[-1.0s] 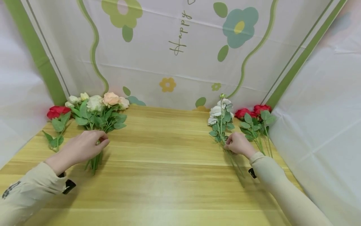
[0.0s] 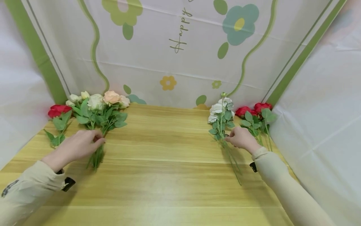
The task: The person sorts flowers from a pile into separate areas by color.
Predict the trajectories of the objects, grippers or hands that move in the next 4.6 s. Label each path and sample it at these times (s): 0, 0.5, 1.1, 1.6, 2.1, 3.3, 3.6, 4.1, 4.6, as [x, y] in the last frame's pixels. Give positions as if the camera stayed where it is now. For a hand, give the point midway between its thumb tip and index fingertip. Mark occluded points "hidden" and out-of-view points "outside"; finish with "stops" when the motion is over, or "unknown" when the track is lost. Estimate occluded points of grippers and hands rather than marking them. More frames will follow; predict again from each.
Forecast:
pale pink rose: [116, 118] [116, 118] [116, 118] [117, 117] [117, 113] [166, 114] [172, 121] [172, 121] [188, 126]
left hand: [103, 141] [100, 135] [101, 133] [102, 134] [102, 129] [169, 137] [175, 145] [176, 147] [170, 145]
right hand: [229, 142] [221, 136] [208, 142] [206, 143] [205, 145] [174, 159] [171, 165] [172, 166] [186, 153]

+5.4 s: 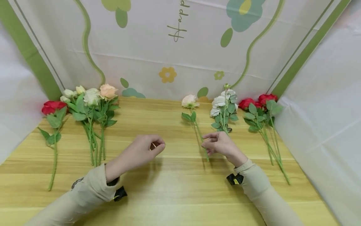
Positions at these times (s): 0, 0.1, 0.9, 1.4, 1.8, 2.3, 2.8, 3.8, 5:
peach rose: [104, 119] [104, 119] [104, 119] [104, 119] [104, 119] [99, 120] [102, 118] [105, 100] [170, 108]
left hand: [164, 148] [163, 149] [118, 135] [101, 137] [100, 140] [97, 139] [95, 137] [104, 120] [176, 139]
right hand: [203, 142] [204, 142] [201, 144] [198, 148] [197, 149] [196, 150] [196, 151] [195, 152] [177, 158]

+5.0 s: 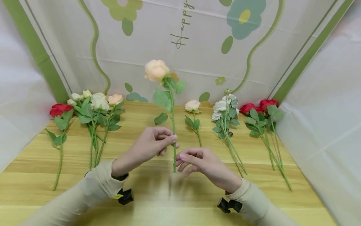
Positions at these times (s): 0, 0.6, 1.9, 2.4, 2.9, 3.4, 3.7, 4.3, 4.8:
peach rose: [171, 110] [186, 124] [197, 130] stops
peach rose with loose petal: [107, 127] [107, 127] [107, 127] [107, 127] [107, 127] [109, 125] [117, 115] [142, 106] [167, 118]
left hand: [177, 141] [189, 152] [103, 144] [100, 143] [103, 141] [100, 140] [106, 134] [143, 133] [167, 148]
right hand: [178, 159] [184, 166] [203, 153] [200, 154] [203, 152] [198, 156] [196, 157] [180, 163] [169, 165]

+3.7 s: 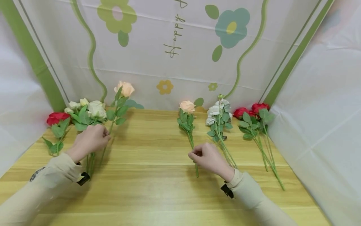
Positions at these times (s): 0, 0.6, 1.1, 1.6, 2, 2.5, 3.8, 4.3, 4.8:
peach rose with loose petal: [113, 121] [138, 111] [160, 121] [168, 124] [166, 126] [190, 125] [184, 133] stops
left hand: [103, 139] [139, 137] [162, 150] [170, 150] [170, 151] [170, 151] [169, 158] [140, 145] [88, 136]
right hand: [190, 159] [174, 165] [164, 166] [166, 164] [170, 161] [192, 144] [195, 154] [197, 150] [195, 152]

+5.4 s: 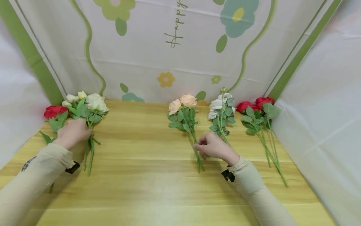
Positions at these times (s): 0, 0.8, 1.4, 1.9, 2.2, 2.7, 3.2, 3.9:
cream rose: [89, 126] [121, 119] [153, 122] [151, 120] [149, 116] [154, 122] [154, 124] [154, 126]
left hand: [86, 133] [124, 125] [155, 131] [154, 129] [143, 134] [124, 139] [119, 143] [89, 130]
right hand: [195, 151] [184, 153] [162, 169] [158, 171] [159, 159] [165, 147] [163, 141] [170, 147]

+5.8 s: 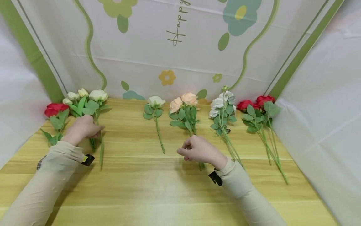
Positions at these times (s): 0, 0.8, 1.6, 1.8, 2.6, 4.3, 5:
cream rose: [99, 124] [108, 110] [127, 101] [136, 106] [145, 114] [158, 133] [158, 133]
left hand: [98, 131] [109, 112] [140, 120] [147, 126] [153, 134] [146, 143] [83, 126]
right hand: [179, 155] [179, 156] [167, 147] [160, 152] [157, 160] [168, 159] [176, 149]

